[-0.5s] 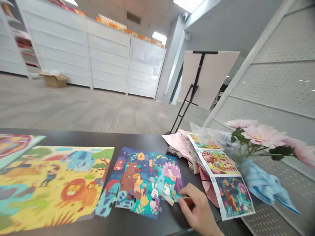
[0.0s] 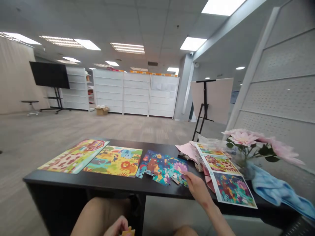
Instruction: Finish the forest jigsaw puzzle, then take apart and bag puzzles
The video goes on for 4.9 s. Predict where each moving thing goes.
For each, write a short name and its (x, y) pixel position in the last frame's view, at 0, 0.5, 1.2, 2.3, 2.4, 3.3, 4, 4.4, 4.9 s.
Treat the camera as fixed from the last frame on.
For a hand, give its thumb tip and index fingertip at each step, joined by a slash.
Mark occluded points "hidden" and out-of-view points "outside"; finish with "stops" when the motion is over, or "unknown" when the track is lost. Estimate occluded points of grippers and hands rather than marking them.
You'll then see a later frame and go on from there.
right hand: (185, 175)/(180, 172) (174, 196)/(168, 187) (190, 194)/(180, 184) (160, 194)/(159, 186) (160, 194)/(157, 191) (176, 184)/(174, 174) (183, 172)/(180, 174) (175, 174)/(173, 167) (184, 202)/(180, 181)

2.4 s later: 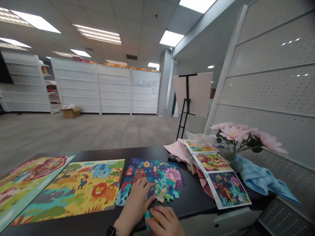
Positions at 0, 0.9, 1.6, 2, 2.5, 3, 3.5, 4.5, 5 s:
left hand: (153, 197)/(156, 188) (164, 216)/(163, 196) (162, 194)/(165, 184) (153, 184)/(151, 174) (158, 199)/(166, 185) (167, 198)/(167, 184) (179, 218)/(180, 205) (163, 231)/(170, 208) (154, 193)/(160, 185)
right hand: (153, 227)/(149, 224) (172, 202)/(168, 188) (179, 185)/(175, 186) (170, 188)/(166, 178) (184, 223)/(176, 197) (183, 188)/(177, 183) (193, 218)/(183, 202) (173, 182)/(171, 181) (172, 194)/(170, 198)

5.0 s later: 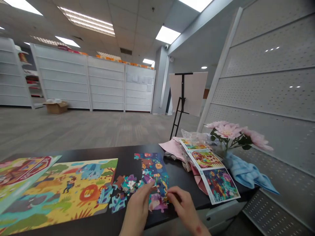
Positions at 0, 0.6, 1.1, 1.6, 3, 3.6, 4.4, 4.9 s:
dark blue forest jigsaw puzzle: (146, 179) (144, 177) (144, 178) (148, 178) (148, 172) (148, 170) (143, 171) (150, 171)
left hand: (150, 192)/(156, 184) (171, 221)/(171, 201) (173, 215)/(178, 206) (165, 198)/(173, 201) (142, 170)/(145, 172) (155, 187)/(157, 178) (134, 182)/(136, 177) (148, 178)/(149, 166)
right hand: (168, 192)/(166, 196) (166, 187)/(163, 186) (168, 188)/(164, 187) (170, 185)/(167, 183) (171, 186)/(165, 180) (159, 195)/(158, 181) (151, 186)/(149, 170) unknown

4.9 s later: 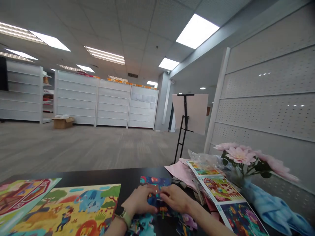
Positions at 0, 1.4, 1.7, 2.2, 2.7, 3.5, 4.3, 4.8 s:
dark blue forest jigsaw puzzle: (157, 203) (157, 204) (158, 206) (156, 210) (155, 211) (153, 210) (156, 211) (156, 207)
left hand: (155, 213)/(156, 196) (143, 206)/(148, 183) (143, 204)/(153, 182) (149, 194)/(148, 179) (147, 205)/(148, 186) (145, 187)/(148, 177) (148, 188)/(149, 181) (150, 204)/(150, 191)

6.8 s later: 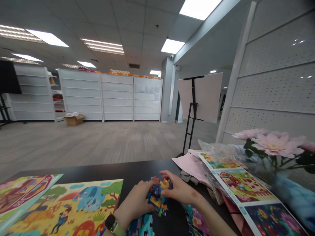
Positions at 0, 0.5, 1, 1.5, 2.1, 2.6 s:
dark blue forest jigsaw puzzle: (157, 198) (158, 196) (158, 198) (158, 193) (165, 189) (153, 186)
left hand: (153, 210)/(157, 183) (153, 211)/(155, 189) (154, 216)/(156, 198) (154, 192)/(156, 184) (157, 180)/(152, 178) (144, 170)/(140, 164)
right hand: (164, 196)/(161, 175) (169, 198)/(163, 182) (169, 200)/(165, 185) (167, 192)/(163, 181) (166, 173)/(166, 171) (163, 198)/(163, 191)

